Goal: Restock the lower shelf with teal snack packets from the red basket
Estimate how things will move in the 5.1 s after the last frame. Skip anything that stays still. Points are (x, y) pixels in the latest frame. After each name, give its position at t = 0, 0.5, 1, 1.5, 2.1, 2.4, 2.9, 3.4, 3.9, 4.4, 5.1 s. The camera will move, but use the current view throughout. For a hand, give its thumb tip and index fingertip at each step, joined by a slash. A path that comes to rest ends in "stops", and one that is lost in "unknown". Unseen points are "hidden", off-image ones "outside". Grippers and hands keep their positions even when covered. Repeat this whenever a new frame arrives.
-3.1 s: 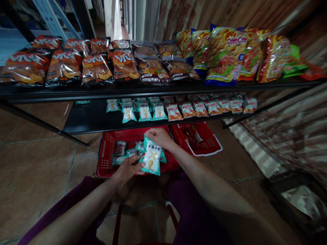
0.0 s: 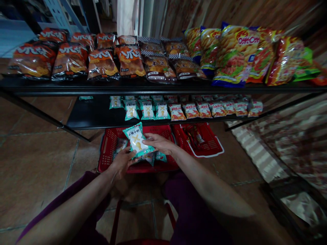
teal and white snack packet: (137, 141) (137, 142) (133, 142) (130, 141) (131, 141) (130, 141) (128, 141) (132, 138) (135, 140) (132, 140) (130, 142)
left hand: (138, 151)/(137, 148) (131, 141)/(133, 141) (125, 139)/(128, 138) (121, 138)/(122, 137) (122, 139)/(124, 139) (121, 139)/(124, 139) (122, 138)/(125, 138) (121, 138)/(125, 139) (122, 136)/(121, 136) (117, 134)/(116, 135) (114, 134)/(111, 137)
right hand: (142, 142)/(141, 137) (143, 141)/(140, 137) (142, 141)/(140, 138) (139, 146)/(142, 142) (140, 146)/(143, 141) (140, 146)/(142, 141) (139, 151)/(135, 135) (141, 143)/(136, 134) (145, 137)/(143, 136) (142, 143)/(142, 143) (141, 144)/(141, 145)

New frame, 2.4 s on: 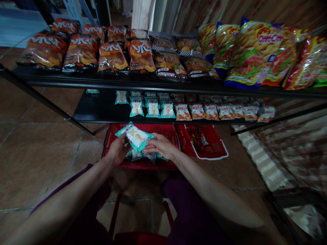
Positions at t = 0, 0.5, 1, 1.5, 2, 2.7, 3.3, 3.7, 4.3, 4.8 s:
left hand: (126, 134)/(128, 134) (127, 134)/(129, 133) (126, 133)/(129, 135) (128, 132)/(126, 131) (123, 129)/(121, 130) (120, 129)/(116, 131) stops
right hand: (145, 142)/(147, 138) (143, 148)/(140, 131) (146, 139)/(142, 130) (150, 134)/(148, 133) (147, 140)/(146, 140) (145, 141)/(145, 142) (145, 140)/(144, 141) (144, 140)/(144, 142) stops

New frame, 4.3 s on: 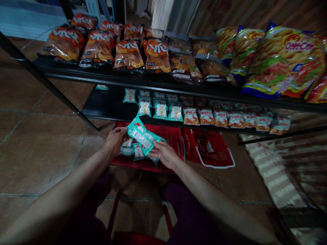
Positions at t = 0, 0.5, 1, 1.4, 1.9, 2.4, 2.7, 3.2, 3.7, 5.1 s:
teal and white snack packet: (143, 137) (143, 137) (144, 135) (143, 134) (145, 135) (151, 138) (153, 135) (140, 138) (140, 139) (133, 131)
left hand: (130, 128)/(127, 130) (130, 126)/(125, 129) (134, 128)/(134, 133) (149, 144)/(144, 135) (146, 147)/(143, 133) (148, 151)/(147, 142) (147, 144)/(145, 138) (139, 132)/(146, 132) (136, 130)/(147, 132) (131, 139)/(131, 132)
right hand: (152, 140)/(152, 143) (151, 142)/(151, 145) (152, 139)/(155, 144) (151, 140)/(153, 145) (155, 136)/(153, 134) (157, 135)/(156, 137) (158, 133)/(157, 132) (146, 152)/(142, 142) (150, 142)/(148, 141) (134, 141)/(137, 136)

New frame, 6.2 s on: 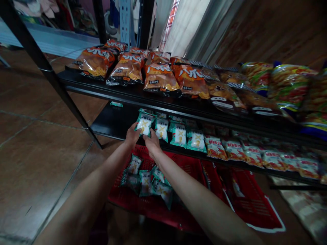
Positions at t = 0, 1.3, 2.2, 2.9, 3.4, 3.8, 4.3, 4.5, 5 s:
left hand: (140, 130)/(138, 122) (140, 128)/(137, 122) (142, 122)/(138, 117) (141, 122)/(137, 117) (142, 122)/(138, 118) (139, 121)/(137, 119) (155, 141)/(157, 136) (163, 136)/(159, 128) (157, 129)/(156, 124)

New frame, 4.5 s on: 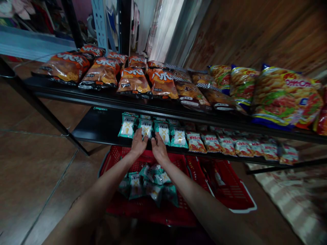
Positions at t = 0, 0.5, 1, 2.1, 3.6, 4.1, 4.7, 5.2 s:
teal and white snack packet: (153, 191) (153, 191) (153, 191) (153, 191) hidden (150, 192) (160, 180) (158, 182)
left hand: (145, 136)/(142, 129) (140, 130)/(139, 125) (121, 124)/(119, 121) (124, 127)/(122, 123) unknown
right hand: (153, 138)/(155, 133) (151, 133)/(152, 129) (137, 135)/(138, 128) (129, 131)/(129, 128) unknown

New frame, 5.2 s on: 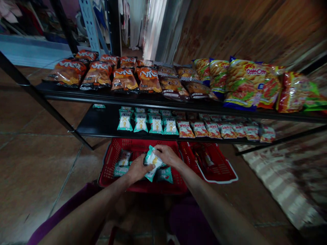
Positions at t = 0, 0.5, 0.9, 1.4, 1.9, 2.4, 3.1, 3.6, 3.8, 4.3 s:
teal and white snack packet: (153, 163) (151, 155) (157, 155) (154, 151) (146, 152) (141, 155) (135, 159) (144, 165) (146, 157) (150, 152)
left hand: (153, 165)/(148, 159) (152, 152)/(149, 152) (153, 155)/(151, 154) (143, 152)/(141, 150) (133, 144)/(132, 143) (130, 143)/(127, 144) (130, 145)/(127, 147) (137, 148)/(134, 151) (139, 150)/(140, 153) (143, 158)/(142, 158)
right hand: (154, 152)/(152, 154) (157, 145)/(156, 145) (161, 142)/(161, 142) (163, 143)/(165, 143) (146, 167)/(152, 168) (139, 173)/(145, 174) (151, 163)/(150, 160) (149, 148)/(150, 150) (154, 145)/(155, 145) (160, 142)/(160, 142)

